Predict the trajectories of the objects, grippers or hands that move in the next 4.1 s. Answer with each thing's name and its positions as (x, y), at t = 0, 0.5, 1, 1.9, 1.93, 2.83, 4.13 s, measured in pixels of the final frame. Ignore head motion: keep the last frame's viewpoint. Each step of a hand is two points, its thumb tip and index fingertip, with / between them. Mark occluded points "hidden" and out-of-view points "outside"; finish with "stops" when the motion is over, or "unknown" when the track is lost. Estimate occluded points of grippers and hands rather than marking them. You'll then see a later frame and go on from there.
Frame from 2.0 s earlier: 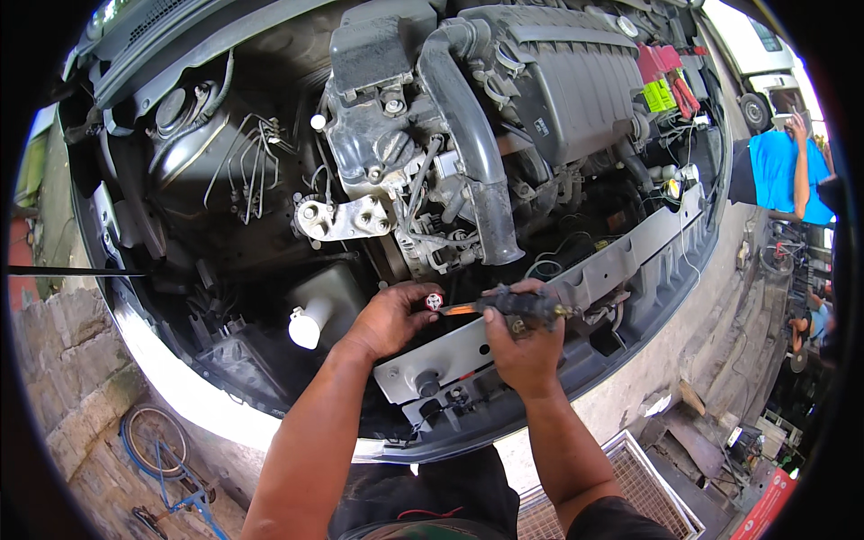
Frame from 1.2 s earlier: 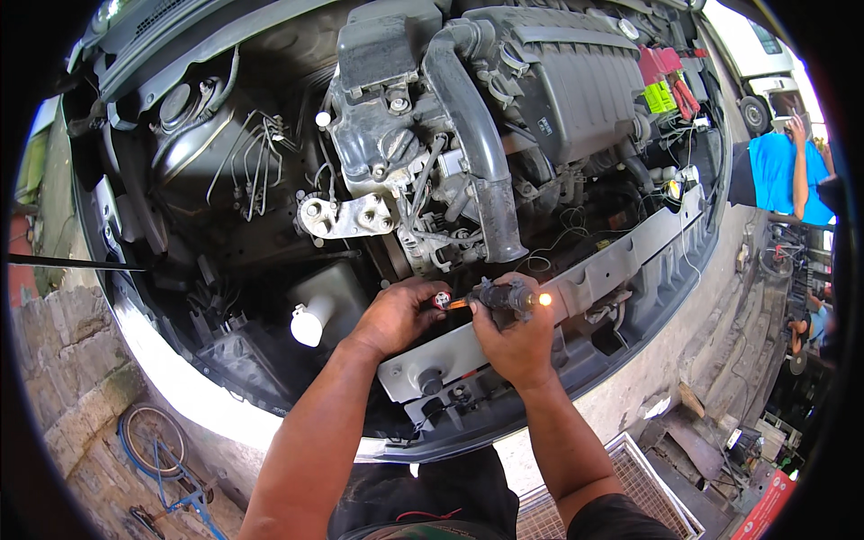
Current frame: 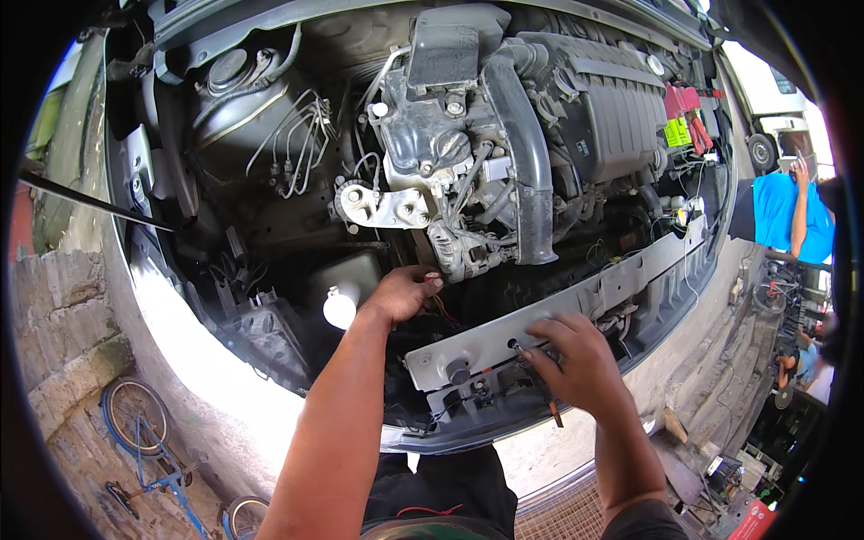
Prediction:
red and white wire connector: (432, 278) (447, 293) (453, 302) (476, 309) (477, 309) (475, 308) (480, 315)
left hand: (442, 284)/(438, 277) (449, 298)/(445, 286) (370, 401)/(362, 357) (289, 439)/(281, 419) (289, 440)/(281, 419) (282, 450)/(279, 427) (278, 439)/(276, 412)
right hand: (526, 355)/(530, 330) (463, 331)/(471, 319) (454, 328)/(464, 331) (461, 331)/(488, 331) (462, 331)/(488, 331) (458, 328)/(482, 332) (481, 329)/(490, 333)

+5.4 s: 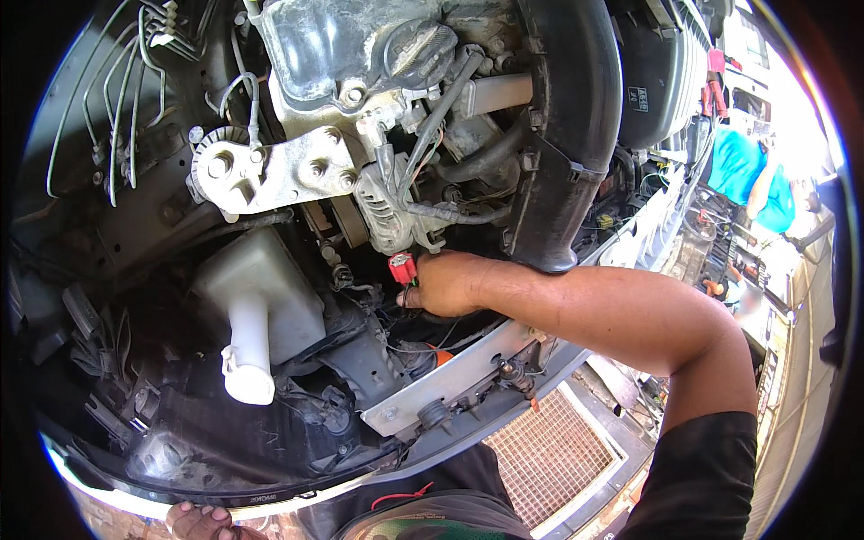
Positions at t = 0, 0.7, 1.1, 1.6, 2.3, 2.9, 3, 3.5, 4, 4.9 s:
red and white wire connector: (402, 269) (403, 287) (412, 289) (416, 292) (408, 299) (407, 289) (410, 285) (408, 272) (393, 272) (397, 235)
left hand: (236, 529)/(226, 532) (237, 532)/(222, 529) (238, 530)/(222, 530) (246, 538)/(228, 537) (240, 531)/(224, 530) (238, 530)/(224, 530) (239, 529)/(227, 533) (246, 536)/(229, 539) (236, 527)/(218, 528) (265, 534)/(244, 536)
right hand: (393, 306)/(428, 277) (435, 302)/(426, 279) (447, 302)/(428, 285) (443, 300)/(422, 279) (438, 307)/(416, 291) (437, 302)/(425, 282) (439, 302)/(428, 278) (428, 298)/(434, 273) (418, 341)/(418, 337) (432, 304)/(420, 300)

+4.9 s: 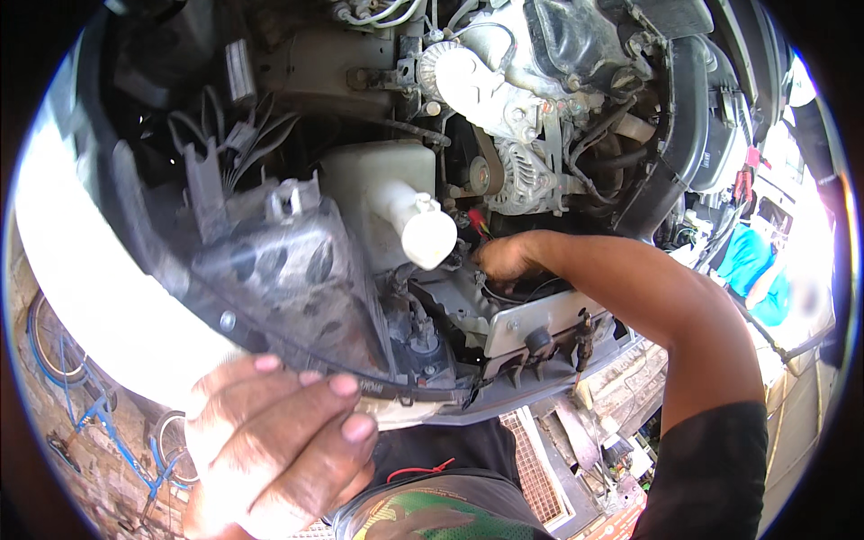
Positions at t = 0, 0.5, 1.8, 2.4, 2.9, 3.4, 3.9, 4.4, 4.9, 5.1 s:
left hand: (367, 433)/(364, 421) (333, 389)/(332, 367) (314, 396)/(305, 361) (324, 421)/(331, 404) (286, 394)/(277, 352) (314, 360)/(313, 337) (279, 376)/(262, 339) (313, 394)/(310, 376) (332, 419)/(335, 409) (341, 433)/(351, 423)
right hand: (489, 288)/(475, 283) (498, 256)/(489, 249) (480, 286)/(477, 285) (480, 289)/(488, 295) (538, 239)/(529, 218) (543, 355)/(547, 341) (513, 367)/(521, 355) (501, 380)/(508, 369) (497, 390)/(507, 377) (496, 390)/(505, 378)

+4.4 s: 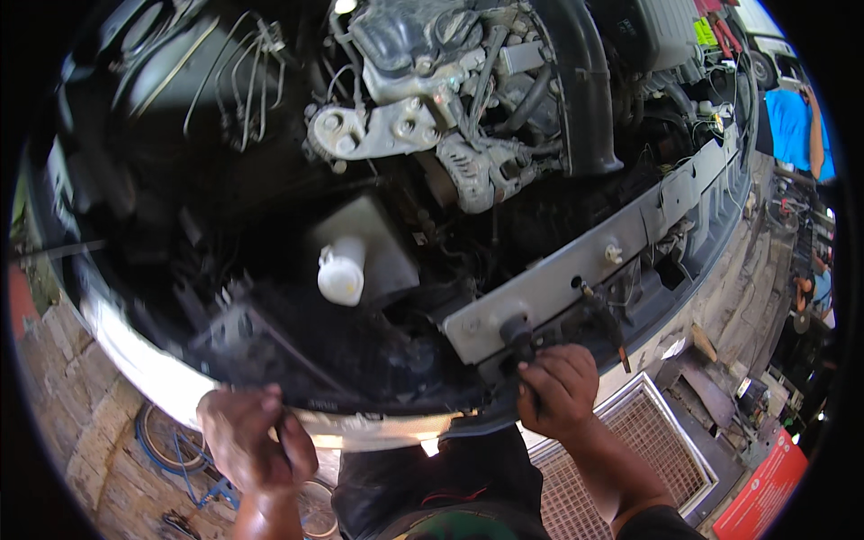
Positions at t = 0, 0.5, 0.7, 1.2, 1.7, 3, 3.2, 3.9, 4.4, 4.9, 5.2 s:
left hand: (283, 415)/(271, 401) (306, 434)/(299, 425) (313, 445)/(308, 434) (416, 277)/(440, 267) (512, 267)/(505, 273) (508, 260)/(498, 262) (511, 267)/(501, 269) stops
right hand: (524, 380)/(524, 366) (527, 390)/(528, 375) (525, 391)/(527, 376) (519, 391)/(522, 376) (523, 375)/(530, 376) (512, 392)/(525, 372) (513, 390)/(525, 370) (515, 390)/(528, 369) stops

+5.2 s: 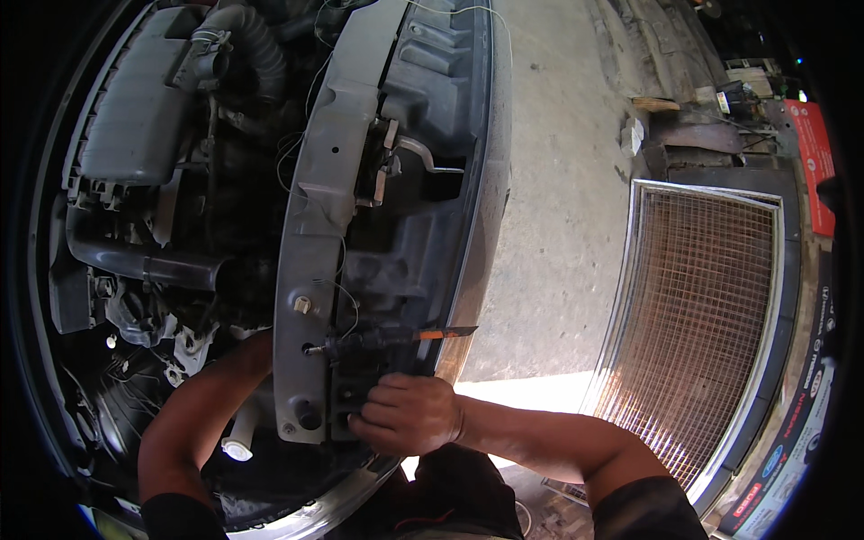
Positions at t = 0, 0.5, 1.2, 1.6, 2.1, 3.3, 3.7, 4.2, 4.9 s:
left hand: (345, 319)/(350, 320) (348, 320)/(353, 322) (356, 338)/(360, 337) (299, 406)/(296, 393) (301, 515)/(289, 507) (306, 530)/(291, 517) (295, 515)/(281, 503) (285, 518)/(276, 516) outside
right hand: (372, 428)/(364, 419) (372, 428)/(362, 418) (379, 427)/(365, 419) (393, 421)/(375, 416) (356, 342)/(336, 329) (322, 257)/(304, 253) (327, 241)/(294, 243) (275, 346)/(268, 351) (334, 330)/(360, 324)

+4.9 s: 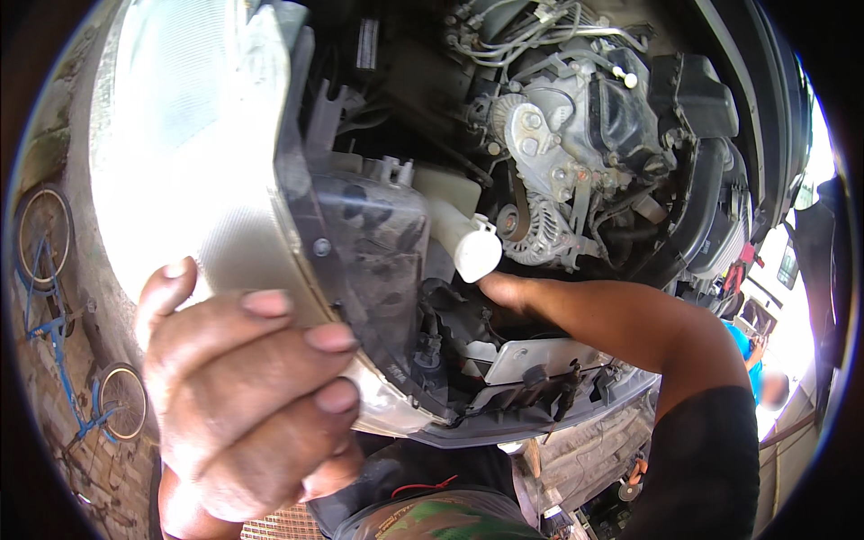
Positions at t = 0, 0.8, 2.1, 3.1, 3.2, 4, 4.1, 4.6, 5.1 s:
red and white wire connector: hidden hidden hidden hidden hidden (477, 277) (492, 280) (462, 232) (471, 256)
left hand: (360, 425)/(313, 421) (414, 378)/(386, 349) (406, 380)/(383, 348) (370, 349)/(386, 334) (357, 351)/(373, 338) (363, 354)/(368, 338) (362, 353)/(367, 338) (355, 350)/(362, 333) (345, 325)/(365, 312)
right hand: (454, 282)/(449, 303) (452, 287)/(437, 306) (446, 286)/(429, 305) (494, 299)/(495, 293) (484, 294)/(486, 291) (475, 301)/(482, 295) (481, 304)/(493, 297) (461, 257)/(471, 252) (503, 269)/(503, 233)

